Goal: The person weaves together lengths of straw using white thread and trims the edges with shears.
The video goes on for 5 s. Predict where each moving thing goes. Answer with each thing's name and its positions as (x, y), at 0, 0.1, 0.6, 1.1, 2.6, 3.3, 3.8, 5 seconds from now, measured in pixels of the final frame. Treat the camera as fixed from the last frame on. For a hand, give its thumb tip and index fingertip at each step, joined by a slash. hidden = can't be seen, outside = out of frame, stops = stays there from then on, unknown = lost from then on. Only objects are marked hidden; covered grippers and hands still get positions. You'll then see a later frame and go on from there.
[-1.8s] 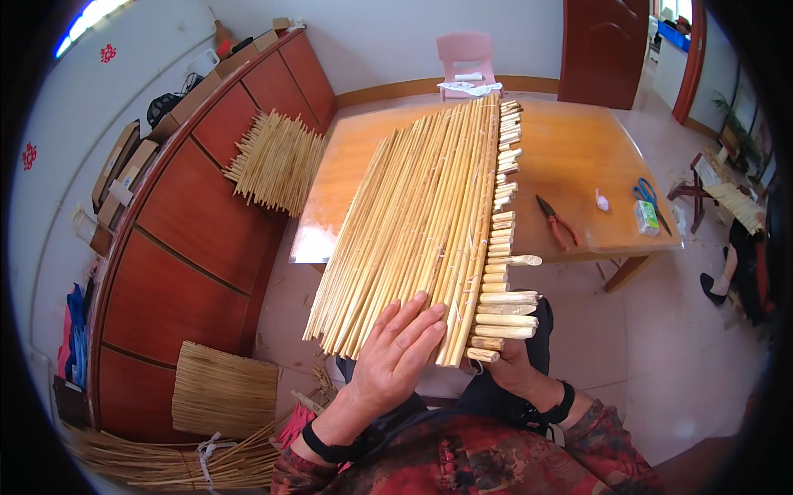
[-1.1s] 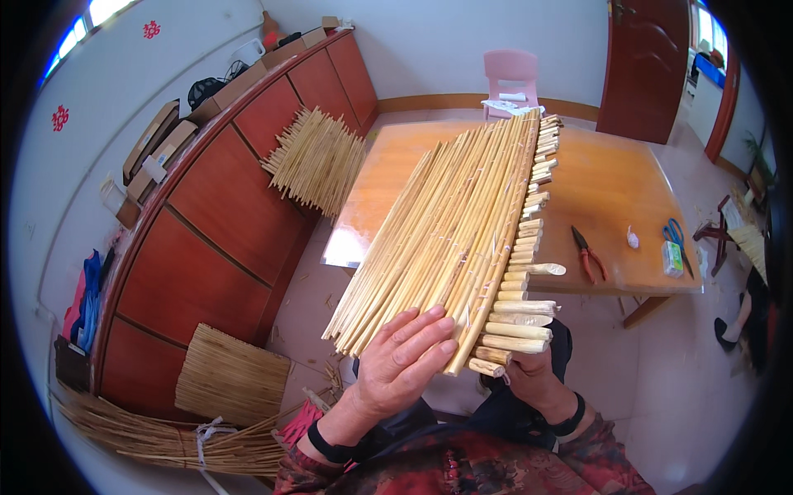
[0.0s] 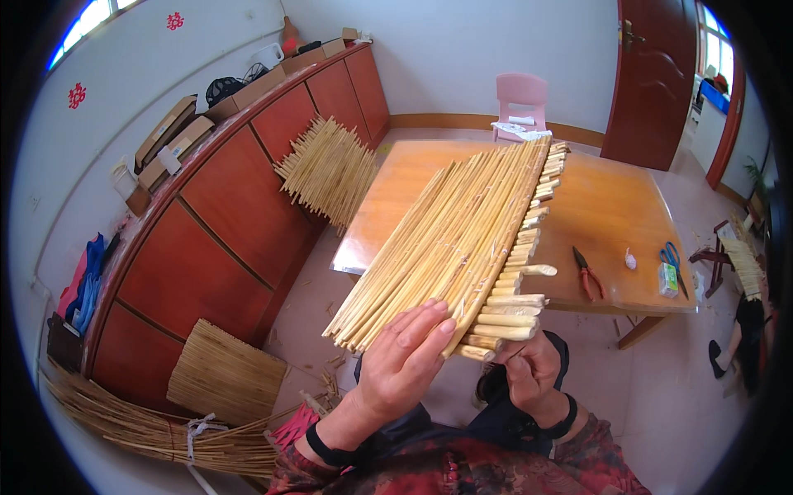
woven straw panel: (455, 247) (449, 253) (453, 228) (403, 186) hidden (413, 184) (444, 185) (441, 231)
needle with white thread: hidden hidden (461, 329) (370, 257) (365, 260) (363, 260) (411, 295) hidden
left hand: (441, 347)/(449, 323) (434, 352)/(440, 334) (411, 325)/(403, 308) (317, 253)/(292, 225) unknown
right hand: (505, 357)/(499, 360) (501, 364)/(492, 364) (472, 343)/(470, 335) (391, 273)/(392, 261) (394, 288)/(383, 261) (398, 289)/(385, 263) (438, 318)/(427, 298) (474, 360)/(470, 348)

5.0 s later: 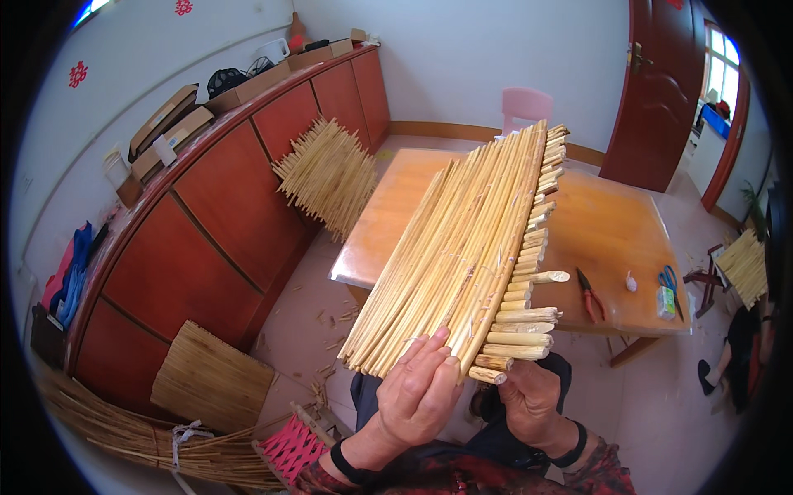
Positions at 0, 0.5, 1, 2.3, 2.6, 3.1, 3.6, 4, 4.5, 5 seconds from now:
woven straw panel: (468, 251) (467, 268) (458, 299) (461, 292) (452, 297) (451, 296) (468, 275) (482, 260) (477, 251) (484, 240)
left hand: (459, 371)/(455, 358) (471, 389)/(468, 374) (482, 416)/(483, 404) (467, 402)/(471, 399) (474, 417)/(479, 412) (480, 421)/(483, 413) (463, 376)/(467, 365) (462, 357)/(468, 348) (444, 343)/(449, 336) (440, 321)/(446, 310)
right hand: (490, 383)/(487, 372) (502, 387)/(490, 371) (520, 401)/(510, 378) (498, 398)/(487, 385) (508, 404)/(499, 392) (505, 417)/(500, 395) (473, 388)/(469, 367) (472, 371)/(474, 361) (461, 364)/(463, 353) (486, 383)/(486, 379)

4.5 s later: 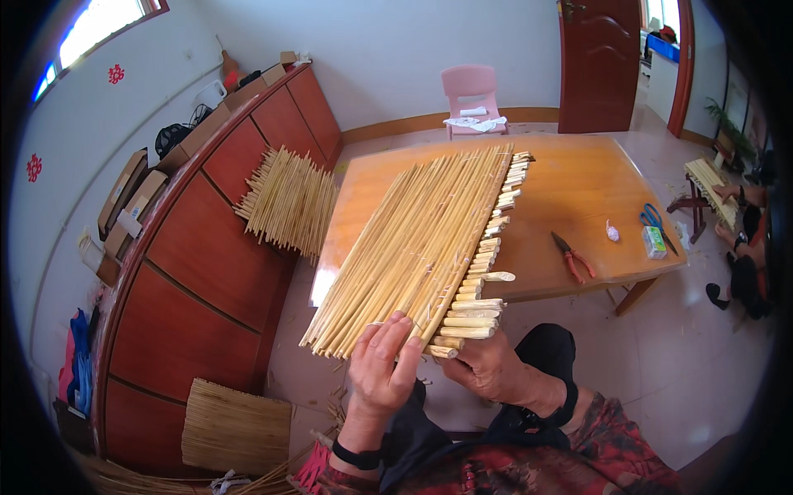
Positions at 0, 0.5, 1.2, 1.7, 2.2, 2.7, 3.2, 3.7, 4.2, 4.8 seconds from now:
woven straw panel: (424, 247) (425, 236) (426, 236) (425, 230) (413, 218) (380, 188) (369, 193) (369, 206) (369, 204) (434, 222)
needle with white thread: hidden (452, 356) (446, 331) (423, 323) (456, 333) (387, 273) (332, 278) (326, 290) (325, 291) (421, 345)
left hand: (416, 345)/(415, 338) (404, 325)/(401, 315) (406, 322)/(402, 307) (393, 319)/(384, 306) (383, 307)/(365, 292) (334, 271)/(301, 248) (303, 278)/(271, 262) (298, 287)/(270, 271) (301, 289)/(273, 276) (382, 336)/(365, 318)
right hand: (440, 360)/(440, 349) (471, 374)/(471, 370) (463, 311)/(451, 294) (424, 331)/(407, 327) (476, 337)/(467, 336) (418, 289)/(416, 282) (360, 297)/(349, 275) (356, 305)/(349, 286) (359, 309)/(347, 288) (445, 362)/(435, 345)

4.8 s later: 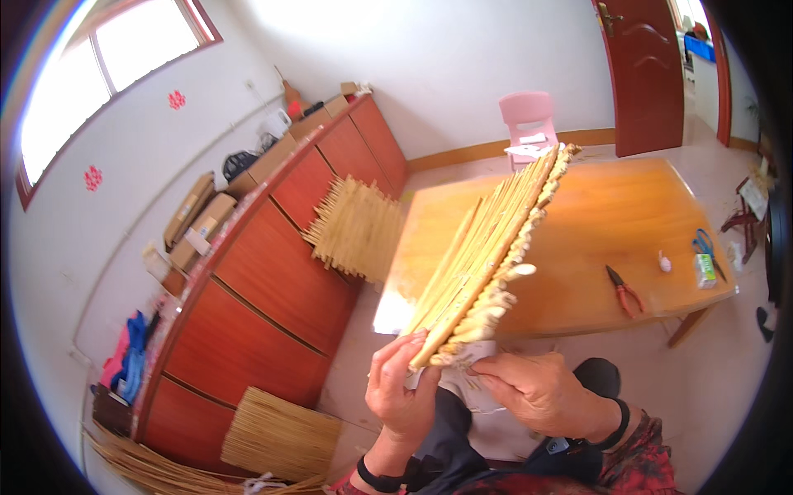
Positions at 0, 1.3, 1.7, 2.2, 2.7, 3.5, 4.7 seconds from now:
woven straw panel: (486, 257) (488, 309) (489, 309) (488, 309) (487, 310) (487, 310) (481, 315)
left hand: (431, 361)/(417, 344) (490, 419)/(491, 410) (491, 417)/(491, 411) (490, 415)/(490, 407) (490, 414)/(491, 405) (488, 409)/(488, 404) (482, 416)/(480, 411)
right hand: (486, 388)/(479, 372) (527, 428)/(515, 405) (525, 432)/(521, 401) (531, 427)/(518, 403) (534, 425)/(520, 400) (534, 415)/(519, 397) (526, 423)/(509, 400)

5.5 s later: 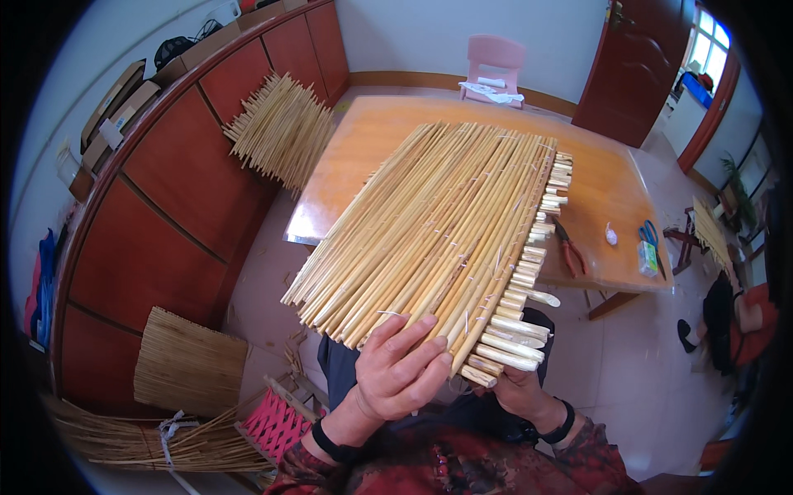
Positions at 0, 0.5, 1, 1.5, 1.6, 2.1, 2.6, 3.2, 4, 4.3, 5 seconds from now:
woven straw panel: (444, 241) (443, 240) (444, 237) (412, 243) (406, 246) (408, 250) (411, 244) (406, 248) (409, 251) (402, 245) (406, 241)
left hand: (441, 364)/(446, 357) (434, 356)/(438, 356) (437, 360)/(444, 354) (398, 353)/(397, 340) (393, 356)/(390, 342) (404, 377)/(402, 371) (422, 362)/(431, 353) (430, 361)/(434, 343) (417, 365)/(429, 347) (431, 370)/(429, 364) (440, 370)/(444, 355)
right hand: (476, 379)/(466, 345) (471, 360)/(455, 339) (478, 349)/(457, 333) (494, 366)/(494, 364) (479, 364)/(481, 359) (424, 365)/(429, 359) (426, 371)/(425, 366) (419, 336)/(417, 348) (480, 309)/(474, 293) (443, 354)/(441, 349) (446, 385)/(456, 371)

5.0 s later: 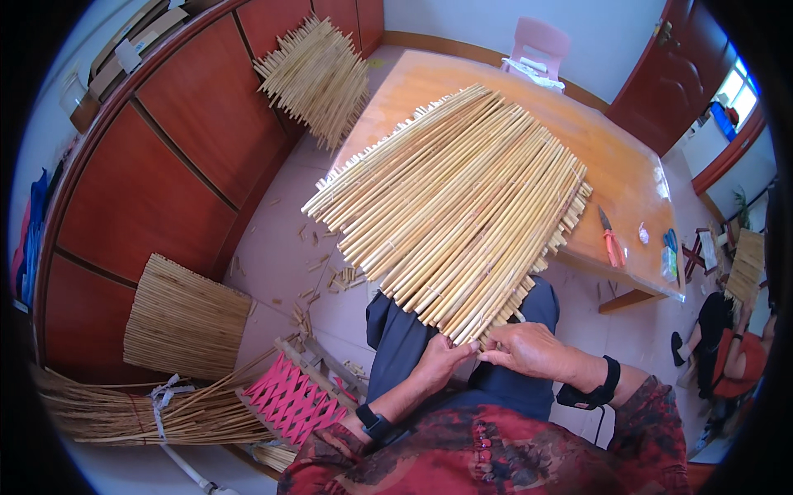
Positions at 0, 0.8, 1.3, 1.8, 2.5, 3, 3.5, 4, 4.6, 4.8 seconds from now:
needle with white thread: (477, 350) (470, 369) (476, 377) (491, 366) (467, 346) (498, 329) (525, 293) (504, 299) (481, 335) (480, 335)
left hand: (476, 344)/(478, 329) (466, 370)/(467, 375) (480, 384)/(484, 386) (477, 382)/(485, 378) (464, 339)/(465, 327) (466, 341)/(469, 327) (447, 322)/(457, 317) (453, 323)/(461, 321) stops
right hand: (485, 360)/(494, 346) (483, 381)/(480, 385) (478, 371)/(472, 383) (497, 365)/(486, 369) (475, 367)/(473, 367) (522, 333)/(522, 328) (540, 290)/(542, 286) (513, 289)/(514, 250) (502, 339)/(489, 331) (501, 341)/(484, 333)

